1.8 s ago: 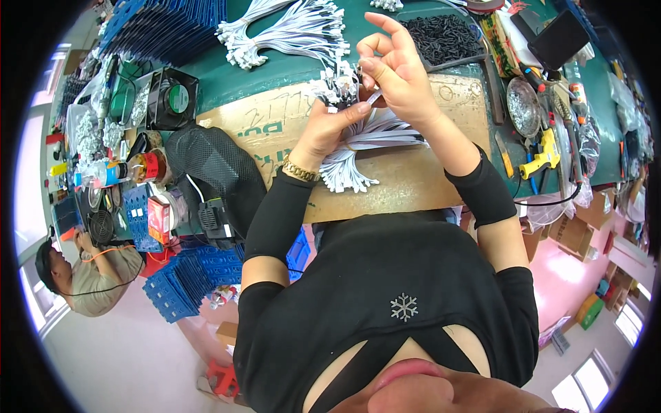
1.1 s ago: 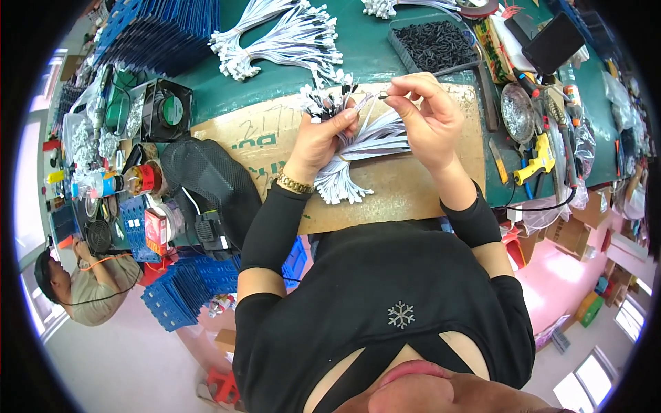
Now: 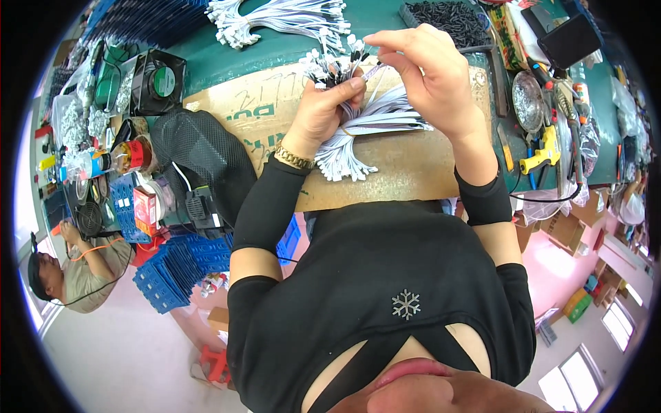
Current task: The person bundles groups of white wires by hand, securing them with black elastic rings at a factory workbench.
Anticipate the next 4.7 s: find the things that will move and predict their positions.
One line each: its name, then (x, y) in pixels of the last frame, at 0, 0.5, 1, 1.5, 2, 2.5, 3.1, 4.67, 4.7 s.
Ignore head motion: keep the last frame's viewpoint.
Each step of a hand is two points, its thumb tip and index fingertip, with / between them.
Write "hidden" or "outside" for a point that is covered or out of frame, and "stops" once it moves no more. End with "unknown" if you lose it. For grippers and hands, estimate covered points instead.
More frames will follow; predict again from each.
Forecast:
small black sleeve: hidden hidden hidden hidden hidden hidden (404, 34) (377, 58) (377, 58)
left hand: (358, 79)/(359, 75) (355, 82)/(357, 77) (349, 83)/(351, 77) (344, 85)/(346, 83) (338, 84)/(340, 77) (339, 84)/(344, 77) (336, 86)/(342, 78) (343, 82)/(348, 76) (343, 82)/(348, 76)
right hand: (392, 55)/(374, 44) (383, 78)/(377, 52) (376, 68)/(400, 42) (369, 85)/(379, 30) (365, 88)/(366, 38) (431, 37)/(432, 27) (413, 38)/(409, 31) (388, 61)/outside (389, 60)/outside

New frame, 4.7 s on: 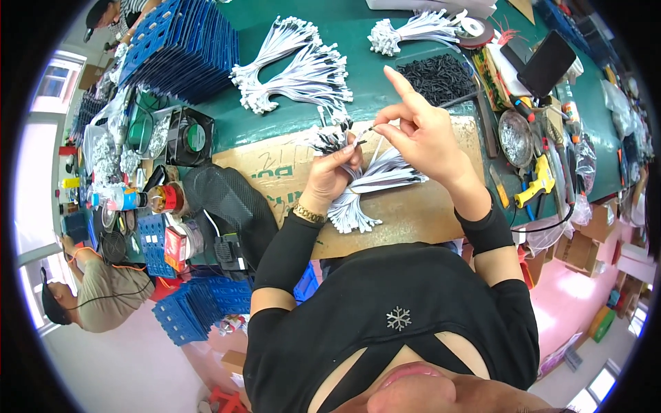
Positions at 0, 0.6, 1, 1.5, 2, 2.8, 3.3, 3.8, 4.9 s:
small black sleeve: (371, 128) (369, 133) (370, 137) (363, 141) (366, 141) hidden hidden hidden hidden
left hand: (348, 148)/(352, 142) (351, 148)/(355, 143) (358, 149)/(359, 142) (362, 148)/(360, 143) (362, 148)/(361, 142) (367, 151)/(363, 143) (365, 145)/(359, 138) (365, 144)/(369, 138) (361, 145)/(361, 141)
right hand: (382, 128)/(387, 68) (380, 132)/(398, 64) (381, 137)/(386, 64) (374, 142)/(372, 84) (372, 141)/(374, 138) (396, 127)/(389, 122) (398, 129)/(389, 126) (379, 132)/(369, 133) (385, 119)/(382, 113)

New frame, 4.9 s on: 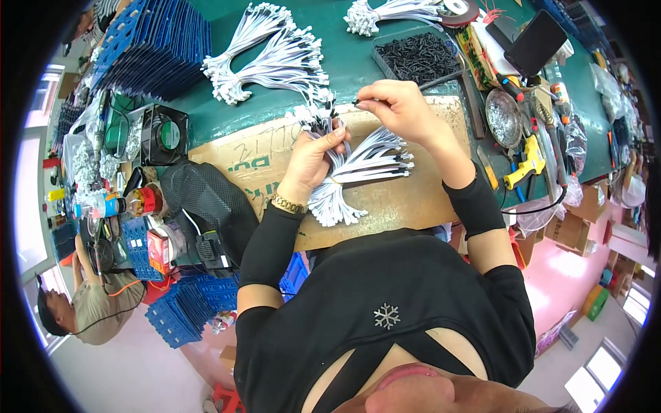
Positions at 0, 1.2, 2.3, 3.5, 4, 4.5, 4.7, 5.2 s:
small black sleeve: (356, 101) (357, 115) (361, 116) hidden (362, 110) (359, 119) (359, 117) (355, 128)
right hand: (365, 100)/(362, 95) (374, 110)/(362, 106) (379, 109)/(367, 108) (373, 125)/(366, 119) (375, 108)/(365, 103) (367, 118)/(363, 83) (367, 116)/(366, 78) (365, 121)/(344, 83)

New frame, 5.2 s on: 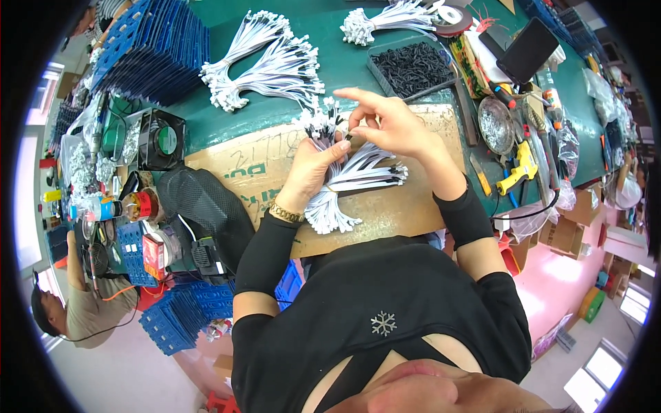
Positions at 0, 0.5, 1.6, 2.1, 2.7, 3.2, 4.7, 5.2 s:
right hand: (358, 130)/(338, 93) (358, 135)/(352, 123) (386, 148)/(386, 138) (366, 123)/(354, 107) (383, 137)/(379, 133) (356, 128)/(351, 116) (368, 121)/(366, 115) (364, 114)/(360, 112)

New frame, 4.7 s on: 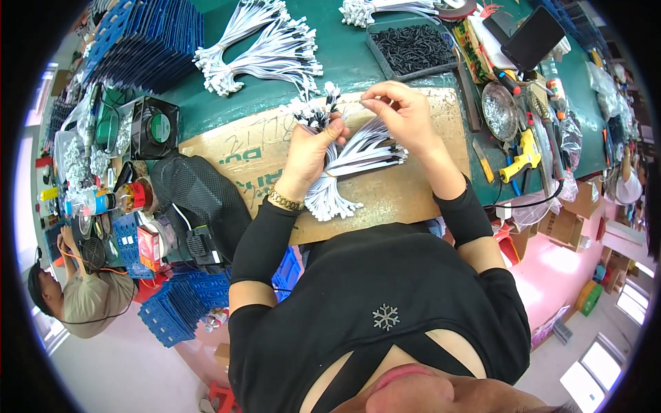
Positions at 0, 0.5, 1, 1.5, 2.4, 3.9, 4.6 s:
small black sleeve: hidden hidden hidden hidden hidden (358, 101) (349, 115)
right hand: (368, 103)/(366, 97) (364, 95)/(360, 93) (359, 99)/(355, 96) (356, 113)/(352, 106) (396, 48)/(396, 42) (364, 100)/(362, 96) (363, 113)/(361, 107)

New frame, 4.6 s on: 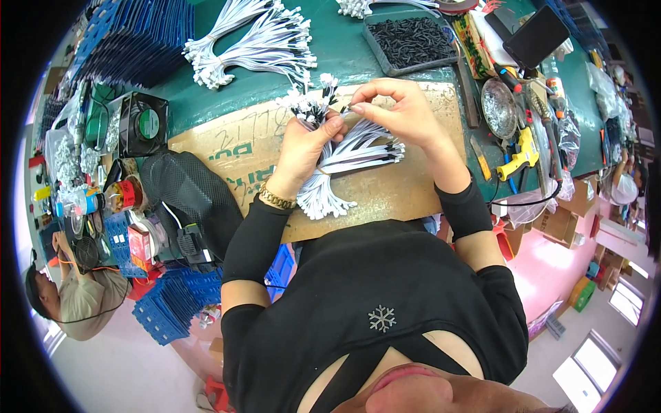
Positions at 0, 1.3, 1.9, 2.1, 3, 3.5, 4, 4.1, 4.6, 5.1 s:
small black sleeve: hidden hidden hidden hidden hidden (364, 84) (347, 96) (346, 98) (343, 109) (343, 108)
left hand: (341, 119)/(338, 119) (352, 128)/(347, 119) (355, 133)/(359, 125) (353, 135)/(354, 120) (338, 115)/(338, 116) stops
right hand: (359, 108)/(356, 101) (361, 117)/(359, 108) (382, 123)/(387, 119) (366, 111)/(369, 106) (391, 50)/(393, 45) (369, 78)/(364, 74) (354, 94)/(352, 89) (354, 95)/(351, 91) (360, 96)/(352, 90) (387, 57)/(388, 53)

